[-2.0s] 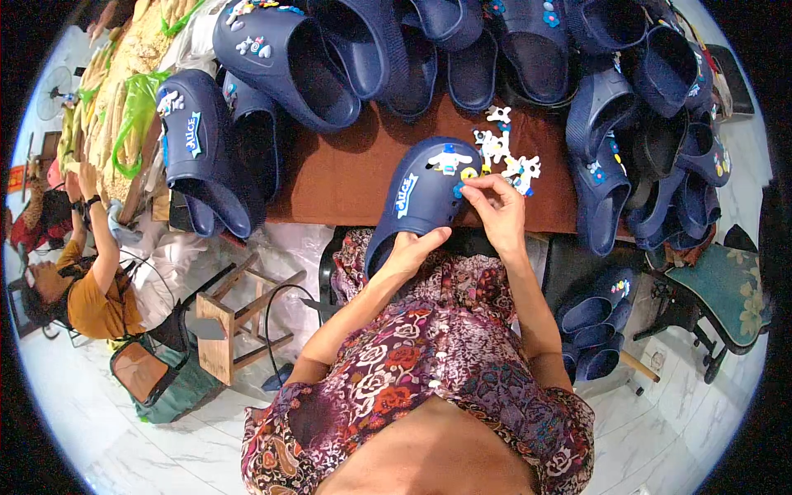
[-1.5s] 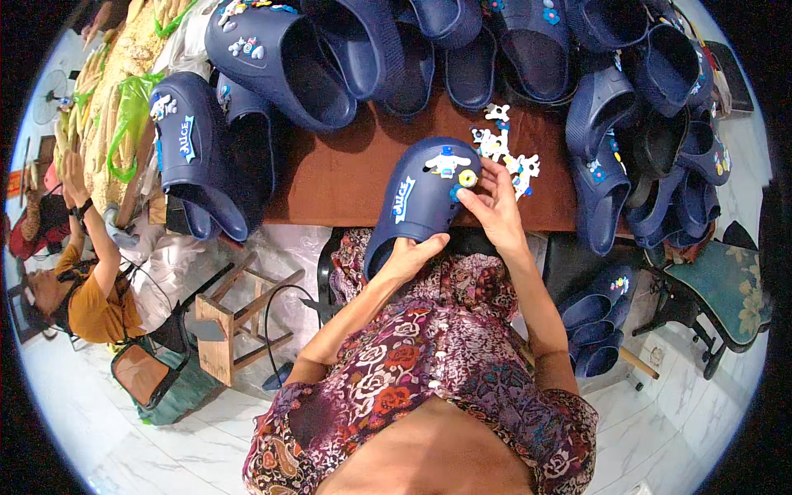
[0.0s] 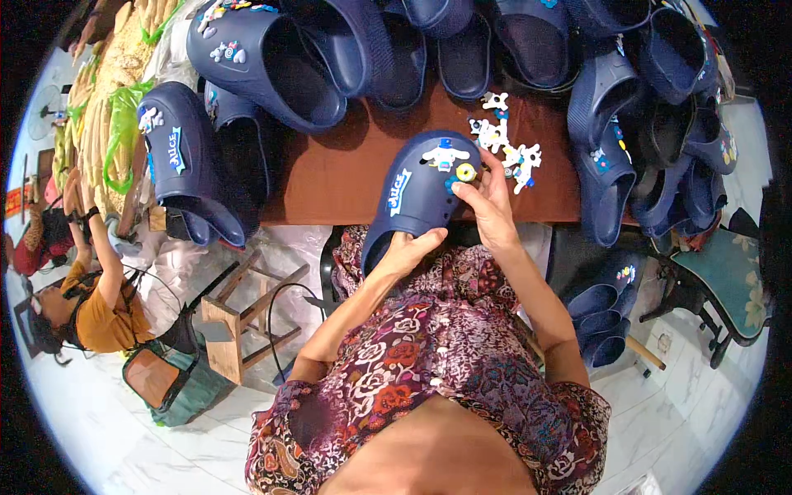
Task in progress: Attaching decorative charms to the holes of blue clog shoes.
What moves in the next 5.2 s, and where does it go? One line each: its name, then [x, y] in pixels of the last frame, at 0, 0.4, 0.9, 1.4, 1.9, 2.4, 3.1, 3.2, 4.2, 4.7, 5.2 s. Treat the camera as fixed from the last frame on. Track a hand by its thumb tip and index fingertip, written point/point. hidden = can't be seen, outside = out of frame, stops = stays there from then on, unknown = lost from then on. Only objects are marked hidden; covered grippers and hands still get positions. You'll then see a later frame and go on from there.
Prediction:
navy clog with Alice, white puppy and flower charms: [418, 196] [419, 197] [421, 199] [421, 200] [426, 208] stops
blue flower charm: [453, 184] [455, 185] [455, 188] [458, 187] [463, 202] [464, 211] [465, 205] [466, 205] [459, 197] stops
small white character charm: hidden hidden hidden hidden hidden hidden hidden hidden [477, 128] [491, 182] [455, 218]
left hand: [442, 235]/[432, 201] [444, 231]/[437, 208] [448, 238]/[443, 211] [450, 239]/[443, 206] [450, 251]/[443, 216] [447, 249]/[442, 219] [452, 241]/[450, 224] [453, 241]/[450, 223] [448, 228]/[437, 207] [448, 228]/[440, 208] [447, 234]/[442, 213]
right hand: [454, 185]/[476, 148] [457, 200]/[476, 185] [448, 194]/[465, 197] [450, 194]/[468, 192] [463, 204]/[482, 172] [465, 214]/[473, 168] [471, 204]/[490, 165] [475, 200]/[500, 159] [469, 133]/[478, 119] [500, 179]/[496, 172] [462, 214]/[464, 209]

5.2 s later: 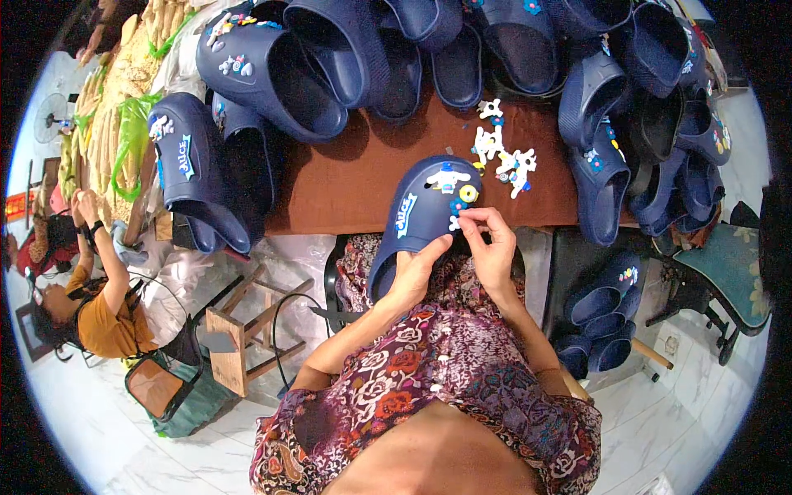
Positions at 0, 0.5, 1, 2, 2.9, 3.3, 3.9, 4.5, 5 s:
small pastel blue and pink charm: hidden hidden hidden hidden [497, 183] [483, 225] [461, 234] stops
left hand: [448, 238]/[442, 219] [448, 239]/[440, 219] [443, 243]/[434, 221] [442, 242]/[435, 221] [447, 239]/[433, 216] [452, 237]/[447, 219] [451, 244]/[452, 238] [449, 246]/[449, 237] [450, 250]/[446, 232]
right hand: [462, 219]/[464, 214] [465, 218]/[469, 216] [452, 222]/[460, 223] [457, 229]/[459, 219] [498, 186]/[504, 180] [485, 225]/[485, 217] [465, 235]/[464, 230] [457, 241]/[459, 240] [491, 201]/[494, 193]

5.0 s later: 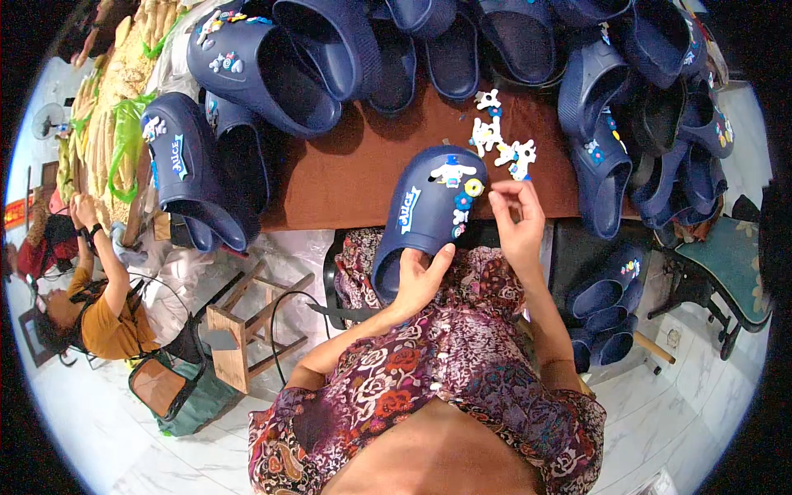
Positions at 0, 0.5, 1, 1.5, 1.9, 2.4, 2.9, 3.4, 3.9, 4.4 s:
navy clog with Alice, white puppy and flower charms: [427, 214] [424, 216] [426, 216] [417, 212] [416, 202] [444, 146] [359, 56] [242, 9] stops
blue flower charm: [463, 200] [462, 208] [460, 215] [438, 206] [446, 188] [480, 134] outside hidden hidden hidden
small white character charm: [460, 217] [459, 227] [455, 229] [435, 221] [444, 204] [476, 155] outside hidden hidden hidden
small pastel blue and pink charm: [458, 230] [456, 240] [452, 242] [435, 235] [442, 217] [475, 173] [393, 20] hidden hidden hidden
left hand: [450, 246]/[445, 228] [445, 253]/[437, 232] [435, 257]/[431, 234] [420, 248]/[412, 225] [430, 232]/[424, 214] [443, 190]/[454, 188] [360, 50]/[385, 40] outside outside [414, 197]/[425, 185]
right hand: [490, 196]/[493, 188] [457, 197]/[468, 164] [511, 180]/[527, 152] [510, 178]/[514, 154] [482, 179]/[483, 157] [434, 253]/[456, 210] [433, 220]/[436, 187] [441, 238]/[440, 221] [431, 250]/[429, 238] [581, 254]/[587, 244]

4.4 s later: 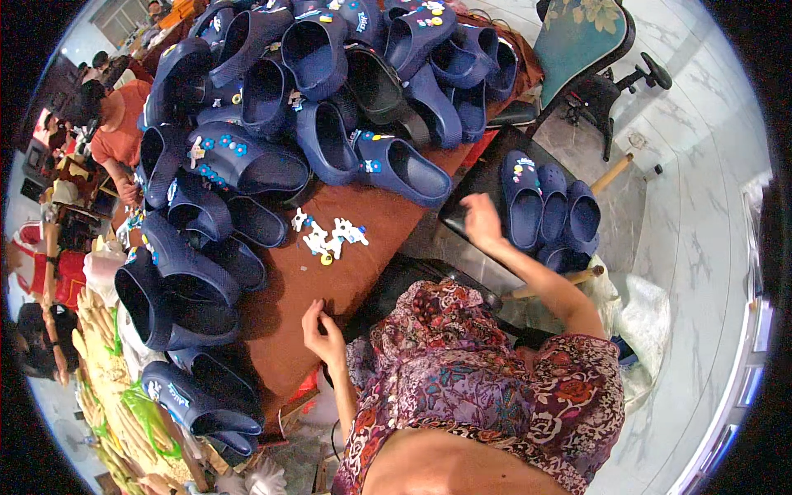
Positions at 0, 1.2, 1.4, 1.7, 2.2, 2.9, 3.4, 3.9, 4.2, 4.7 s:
navy clog with colorful charms: [521, 198] [498, 173] [437, 184] [290, 267] [170, 263] [167, 224] [175, 229] [173, 238] stops
left hand: [320, 313]/[318, 300] [340, 294]/[331, 279] [388, 317]/[343, 268] [358, 323]/[300, 302] [221, 296]/[194, 290] [195, 257]/[187, 267] [198, 273]/[188, 272] [319, 319]/[303, 309] [339, 318]/[331, 303] [343, 320]/[337, 305]
right hand: [471, 213]/[466, 204] [533, 163]/[537, 148] [483, 174]/[485, 153] [330, 248]/[311, 238] [360, 287]/[353, 285] [405, 301]/[402, 297] [423, 288]/[420, 283] [542, 190]/[552, 192] [571, 192]/[586, 203] [578, 194]/[587, 202]

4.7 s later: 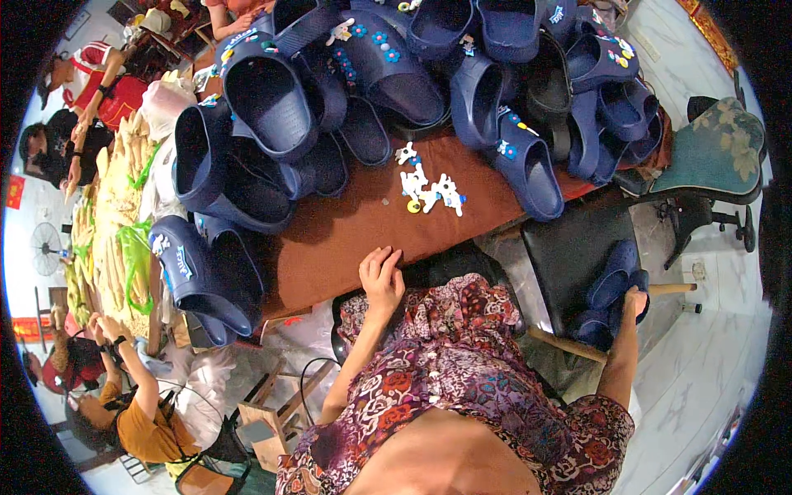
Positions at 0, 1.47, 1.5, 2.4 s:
plain navy clog: [632, 301] [364, 250] [364, 251] [357, 249]
left hand: [392, 270]/[397, 253] [378, 274]/[361, 256] [378, 274]/[361, 256] [392, 294]/[394, 285]
right hand: [635, 283]/[636, 295] [394, 295]/[385, 271] [399, 294]/[390, 271] [443, 240]/[441, 228]

